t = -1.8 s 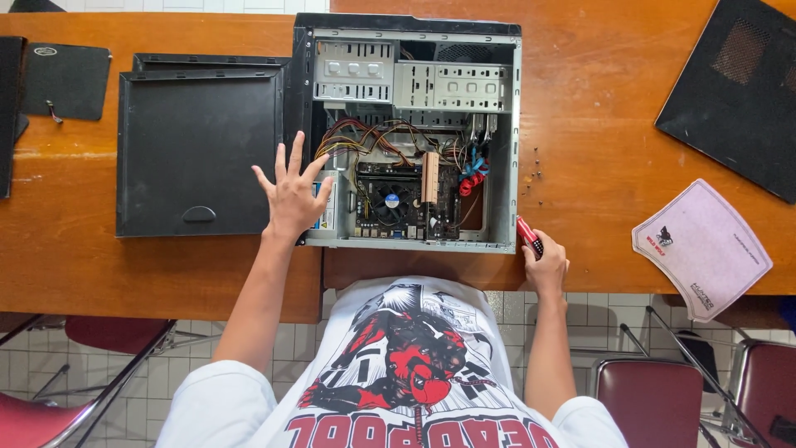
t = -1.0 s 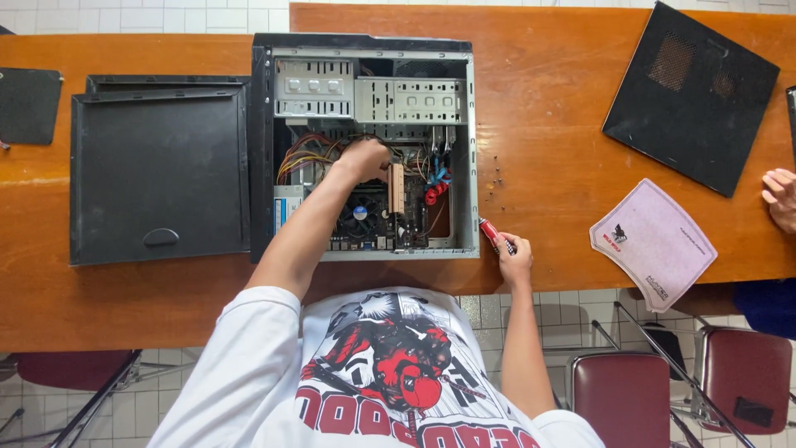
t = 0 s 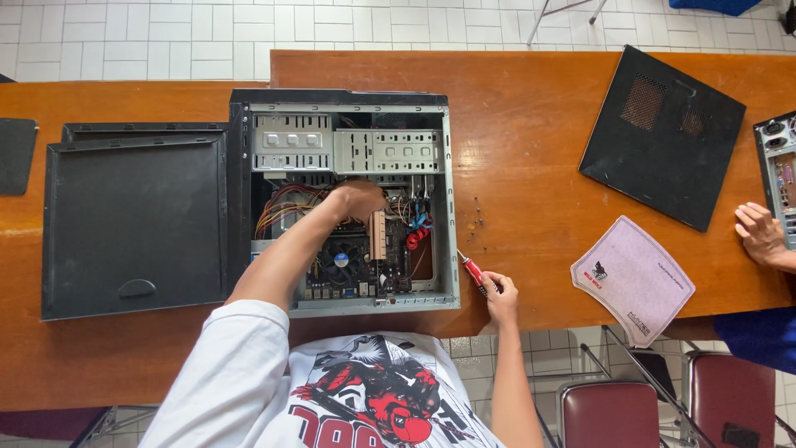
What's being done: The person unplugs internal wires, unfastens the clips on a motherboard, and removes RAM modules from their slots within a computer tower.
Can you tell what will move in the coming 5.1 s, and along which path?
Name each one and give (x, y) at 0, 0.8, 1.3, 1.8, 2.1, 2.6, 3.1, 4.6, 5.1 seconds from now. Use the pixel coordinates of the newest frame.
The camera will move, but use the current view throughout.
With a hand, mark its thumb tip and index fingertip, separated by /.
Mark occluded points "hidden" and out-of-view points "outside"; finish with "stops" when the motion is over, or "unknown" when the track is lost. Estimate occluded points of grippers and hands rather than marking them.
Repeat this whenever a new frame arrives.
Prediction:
red-handled screwdriver: (475, 273) (476, 271) (467, 278) (459, 286) stops
bundle of multicolored power wires: (290, 204) (290, 204) (290, 204) (253, 209) (253, 206) (257, 204) (263, 210) (252, 228) (252, 228)
left hand: (365, 221)/(365, 215) (368, 213)/(375, 203) (258, 202)/(256, 190) (251, 213)/(249, 211) (257, 220)/(252, 216) (264, 218)/(255, 214) (263, 221)/(253, 217) (342, 235)/(355, 234) (324, 223)/(333, 219)
right hand: (480, 275)/(484, 273) (473, 271)/(483, 266) (383, 203)/(389, 199) (294, 229)/(296, 216) (270, 226)/(289, 222) (290, 236)/(291, 223) (287, 238)/(298, 239) (379, 209)/(385, 200) (373, 211)/(368, 204)

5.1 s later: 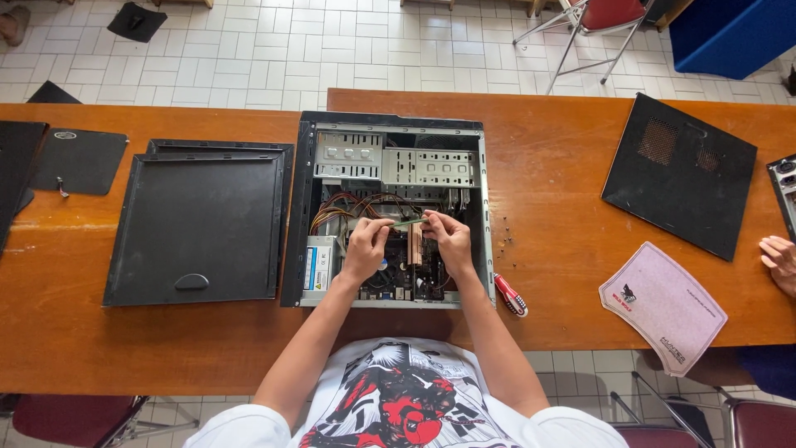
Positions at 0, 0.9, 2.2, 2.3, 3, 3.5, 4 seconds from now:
green RAM stick: (403, 224) (391, 231) (392, 240) (392, 240) (390, 242) (391, 233) (382, 229)
left hand: (385, 225)/(392, 223) (382, 224)/(368, 201) (388, 227)/(385, 222) (387, 228)/(385, 223) (387, 228)/(382, 218) (387, 230)/(392, 233) (376, 226)/(382, 227)
right hand: (431, 215)/(426, 210) (413, 230)/(415, 227) (400, 250)/(400, 243) (400, 250)/(400, 242) (392, 252)/(394, 245) (401, 240)/(401, 235) (423, 220)/(417, 226)

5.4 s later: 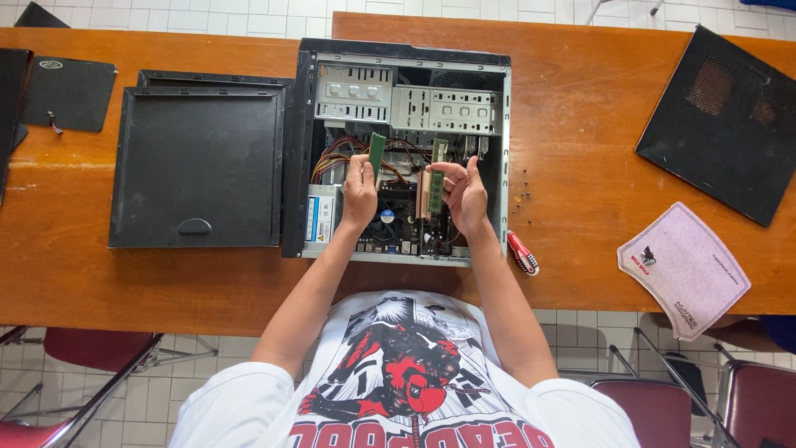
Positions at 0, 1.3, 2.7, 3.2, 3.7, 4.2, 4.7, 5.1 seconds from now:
green RAM stick: (437, 177) (391, 173) (380, 188) stops
green RAM stick: (374, 162) (298, 130) stops
left hand: (365, 163)/(377, 166) (294, 139)/(322, 145) stops
right hand: (477, 156)/(431, 164) (392, 175)/(387, 171) (389, 188)/(383, 182) stops

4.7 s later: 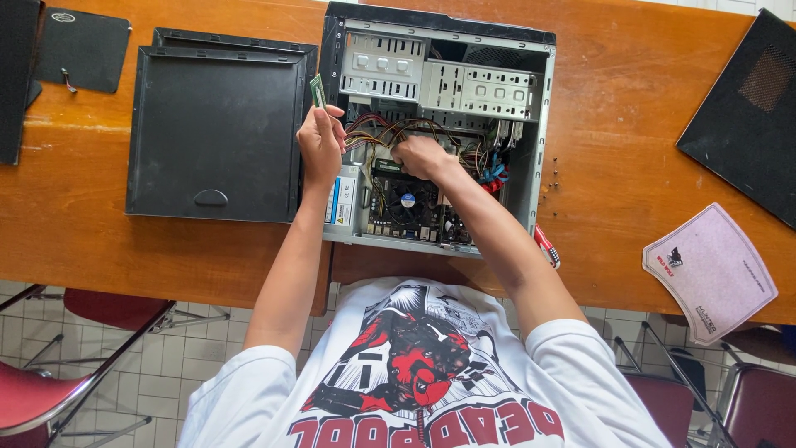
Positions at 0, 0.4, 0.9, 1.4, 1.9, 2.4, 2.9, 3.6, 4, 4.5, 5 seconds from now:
green RAM stick: (397, 167) (397, 166) (396, 166) (396, 167) (395, 169) (394, 165) (395, 167) (397, 171) (397, 174) (397, 175) (398, 185)
green RAM stick: (318, 98) (318, 98) (318, 99) (319, 98) (325, 103) (322, 97) (327, 102) (322, 105) (326, 105) (351, 122) (376, 138)
left hand: (317, 109)/(344, 117) (317, 110)/(344, 116) (317, 110)/(344, 117) (318, 110)/(345, 117) (321, 117)/(346, 127) (318, 109)/(344, 120) (322, 114)/(347, 126) (319, 118)/(343, 127) (321, 118)/(347, 127) (343, 121)/(356, 137) (389, 149)/(383, 133)
right hand: (401, 166)/(408, 165) (401, 166)/(405, 164) (402, 170)/(403, 163) (404, 177)/(403, 172) (403, 177)/(406, 179) (393, 175)/(398, 171) (381, 172)/(387, 178) (421, 172)/(422, 170) (425, 182)/(425, 176) (425, 182)/(422, 168) (385, 142)/(387, 144)

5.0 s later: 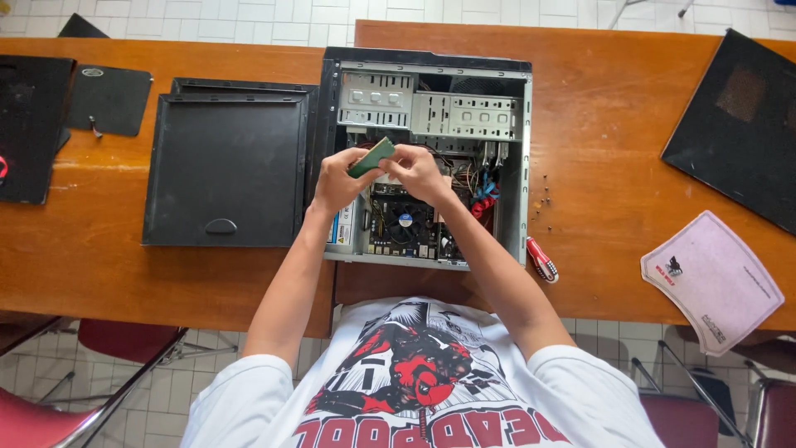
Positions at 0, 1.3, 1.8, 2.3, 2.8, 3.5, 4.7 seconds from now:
green RAM stick: (371, 158) (404, 184) (400, 188) (396, 195) stops
bundle of multicolored power wires: (363, 147) (376, 161) (376, 164) (375, 166) (374, 165) stops
left hand: (383, 168)/(376, 153) (370, 158)/(373, 154) (366, 156)/(371, 155) (362, 154)/(369, 155) (359, 156)/(368, 157) (358, 153)/(368, 156) (350, 156)/(363, 161)
right hand: (379, 162)/(382, 164) (412, 179)/(416, 178) (411, 190)/(407, 183) (407, 196)/(402, 193) (415, 201)/(412, 198) (412, 206)/(412, 205) (420, 207)/(418, 194)

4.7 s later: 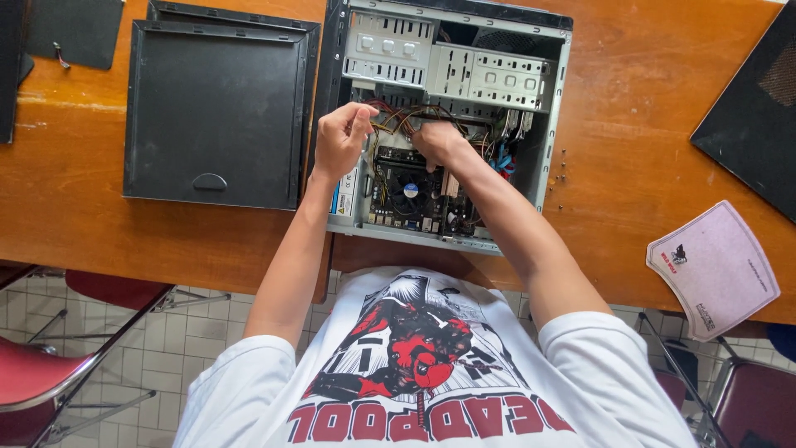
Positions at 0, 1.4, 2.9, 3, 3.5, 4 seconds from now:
red-handled screwdriver: (557, 238) (557, 238) (557, 238) (557, 238) (566, 223) (566, 221)
bundle of multicolored power wires: (384, 118) (381, 113) (379, 100) stops
left hand: (365, 108)/(378, 114) (366, 98)/(379, 107) (417, 151)/(419, 141) (433, 165)/(438, 147) (441, 154)/(449, 143) (425, 144)/(453, 142)
right hand: (430, 166)/(429, 151) (379, 161)/(378, 153) (572, 227)/(585, 221) (552, 238)/(585, 229) (551, 236)/(575, 227) (551, 235)/(573, 227)

